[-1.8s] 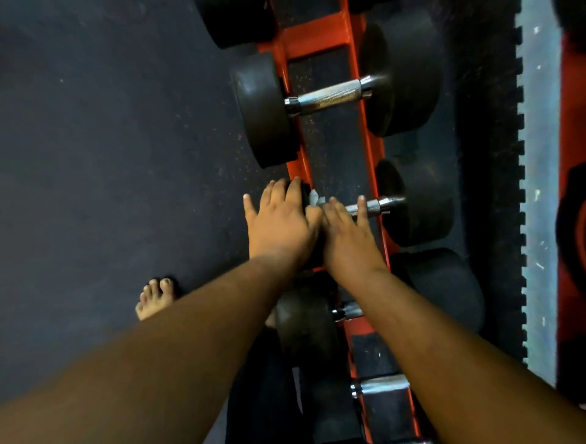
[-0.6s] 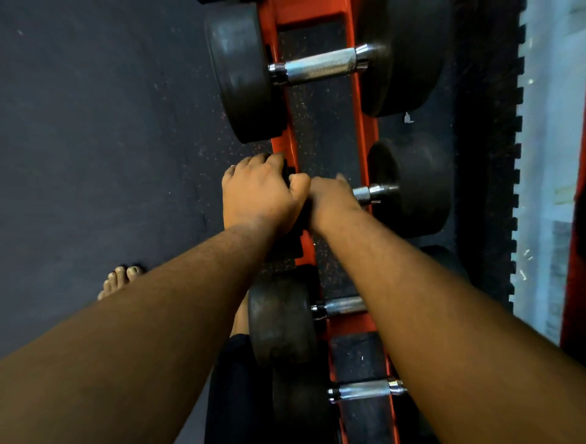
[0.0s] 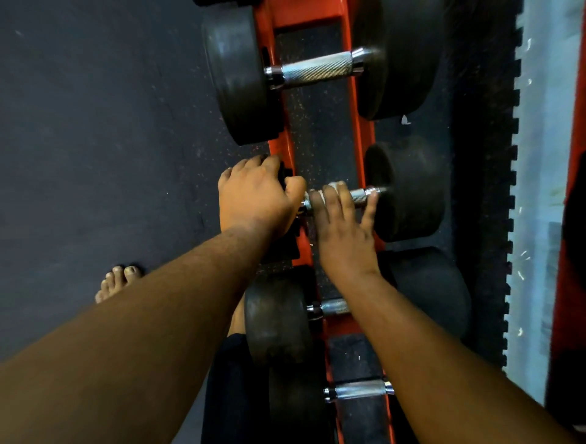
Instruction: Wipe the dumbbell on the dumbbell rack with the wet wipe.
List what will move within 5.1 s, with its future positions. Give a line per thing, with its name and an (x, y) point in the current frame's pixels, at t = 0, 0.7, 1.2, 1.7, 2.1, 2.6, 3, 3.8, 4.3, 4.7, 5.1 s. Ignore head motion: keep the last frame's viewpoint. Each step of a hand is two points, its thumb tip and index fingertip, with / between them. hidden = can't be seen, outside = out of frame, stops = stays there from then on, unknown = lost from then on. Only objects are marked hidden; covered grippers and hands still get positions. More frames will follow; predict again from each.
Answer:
white wet wipe: (333, 187) (335, 185) (336, 184) (353, 236) (348, 197) (344, 195) (342, 194) (332, 198) (313, 208) (312, 223) (317, 259)
left hand: (289, 173)/(280, 173) (291, 172)/(282, 175) (290, 172)/(282, 174) (291, 173)/(283, 171) (289, 177)/(284, 166) (291, 175)/(284, 163) (290, 175)/(283, 164) (291, 175)/(285, 165) (291, 175)/(282, 163) (291, 176)/(283, 168) (293, 205)/(270, 168)
right hand: (329, 232)/(320, 194) (325, 201)/(320, 198) (351, 199)/(356, 173) (351, 236)/(360, 227) (357, 173)/(356, 177) (356, 178)/(345, 179) (352, 177)/(340, 177) (340, 177)/(328, 177) (319, 190)/(311, 194) (294, 226)/(286, 218) (329, 285)/(323, 252)

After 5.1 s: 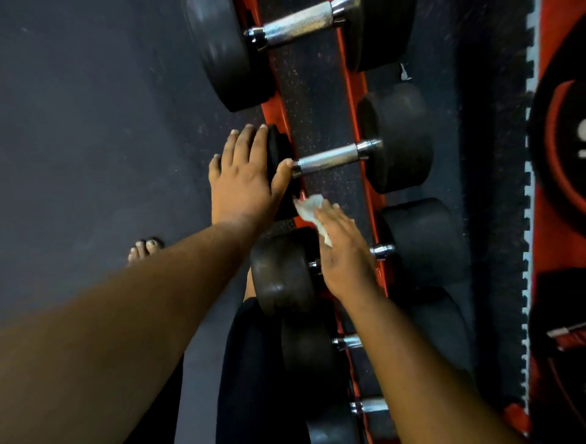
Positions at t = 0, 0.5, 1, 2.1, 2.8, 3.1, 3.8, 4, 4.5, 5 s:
white wet wipe: (312, 212) (325, 253) (329, 250) hidden (323, 250) (323, 260) (329, 262) (333, 258) (354, 250) (374, 268)
left hand: (283, 161)/(261, 129) (305, 273)/(288, 239) (307, 255)/(291, 237) stops
right hand: (324, 236)/(317, 205) (328, 293)/(323, 256) (330, 289)/(322, 254) (317, 259)/(319, 256) (342, 282)/(333, 252) (330, 259)/(328, 254) (347, 262)/(344, 249) (352, 260)/(355, 243) (361, 270)/(371, 238) (370, 264)/(375, 258)

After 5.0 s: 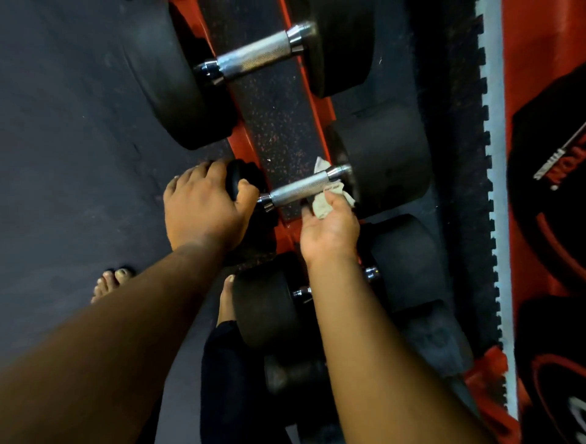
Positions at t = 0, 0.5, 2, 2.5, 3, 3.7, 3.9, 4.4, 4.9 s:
white wet wipe: (329, 195) (315, 181) (305, 181) (302, 181) (287, 187) (320, 264) (305, 304) (296, 279) (297, 276)
left hand: (242, 180)/(228, 167) (241, 181)/(228, 165) (241, 181)/(226, 166) (241, 180)/(226, 165) (241, 181)/(226, 164) (255, 208)/(230, 172) (286, 309)/(269, 261) (296, 294)/(273, 267) (295, 294)/(274, 267)
right hand: (324, 191)/(328, 183) (319, 158)/(316, 154) (308, 162)/(301, 162) (298, 174)/(291, 172) (283, 178)/(272, 176) (322, 283)/(322, 256) (323, 317)/(309, 283) (315, 309)/(308, 279) (318, 307)/(311, 278)

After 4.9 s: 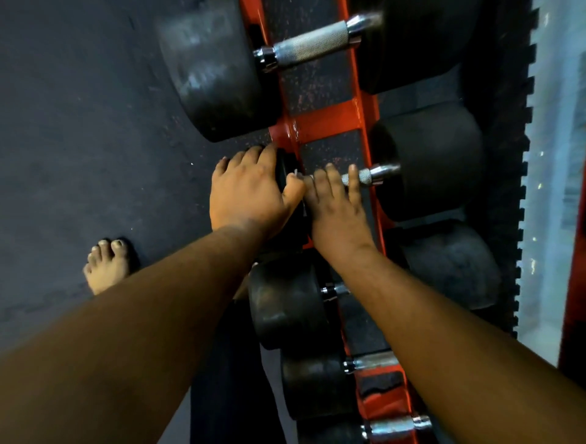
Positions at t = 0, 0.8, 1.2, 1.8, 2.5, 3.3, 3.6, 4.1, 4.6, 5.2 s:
white wet wipe: (299, 175) (304, 186) (313, 185) (328, 174) (366, 211) (358, 175) (346, 161) (342, 177) (329, 183) (315, 180)
right hand: (319, 214)/(314, 180) (326, 198)/(320, 180) (327, 195)/(328, 181) (352, 195)/(358, 177) (360, 222)/(361, 210) (362, 152)/(362, 151) (344, 153)/(346, 155) (343, 159)/(343, 156) (331, 164)/(332, 172) (315, 160)/(308, 171)

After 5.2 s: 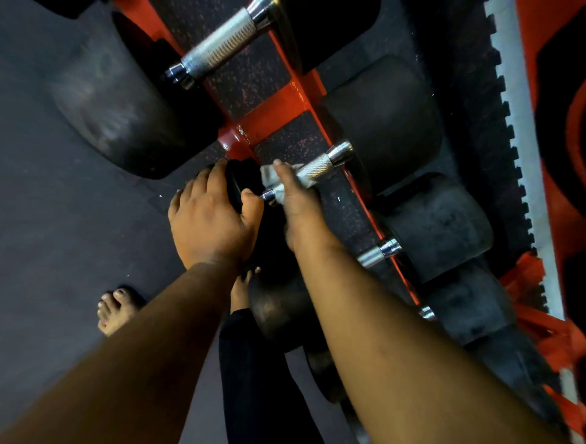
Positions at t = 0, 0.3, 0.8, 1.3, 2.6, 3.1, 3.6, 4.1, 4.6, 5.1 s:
white wet wipe: (277, 181) (286, 201) (262, 193) (327, 278) hidden hidden hidden hidden hidden (327, 275)
left hand: (245, 190)/(222, 165) (245, 191)/(222, 169) (242, 199)/(214, 167) (302, 312)/(278, 265) (305, 276)/(288, 262) stops
right hand: (270, 162)/(269, 174) (264, 206)/(264, 219) (283, 223)/(263, 185) (344, 301)/(325, 262) (333, 278)/(323, 265) (338, 282)/(326, 262) (335, 280)/(326, 263) (341, 283)/(328, 265) (339, 290)/(328, 263) (351, 285)/(335, 265)

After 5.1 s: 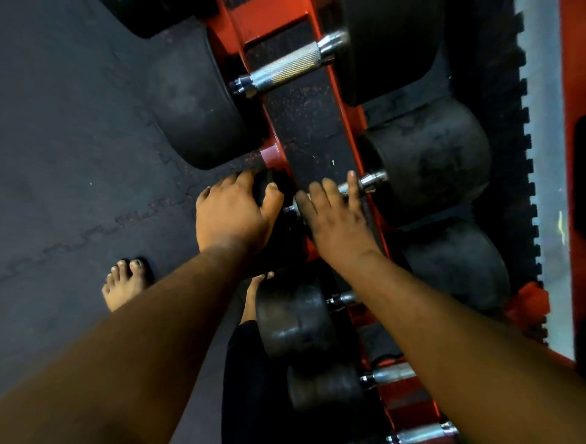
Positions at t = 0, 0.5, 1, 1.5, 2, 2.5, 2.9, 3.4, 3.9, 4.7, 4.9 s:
white wet wipe: (298, 207) (313, 208) (339, 210) (345, 187) (340, 191) (317, 197) (312, 215) (324, 205) (319, 216) (339, 304) hidden
left hand: (270, 182)/(257, 175) (270, 183)/(258, 176) (270, 183)/(258, 173) (270, 185)/(256, 171) (269, 185)/(255, 173) (270, 185)/(257, 170) (270, 183)/(257, 171) (269, 186)/(253, 177) (265, 195)/(248, 177) (326, 335)/(303, 292) (334, 311)/(306, 280)
right hand: (322, 221)/(310, 199) (333, 217)/(323, 193) (348, 230)/(350, 183) (345, 163)/(347, 165) (344, 166)/(338, 173) (330, 170)/(325, 181) (309, 191)/(293, 211) (317, 214)/(318, 191) (317, 198)/(325, 183) (357, 328)/(338, 295) (337, 300)/(329, 286)

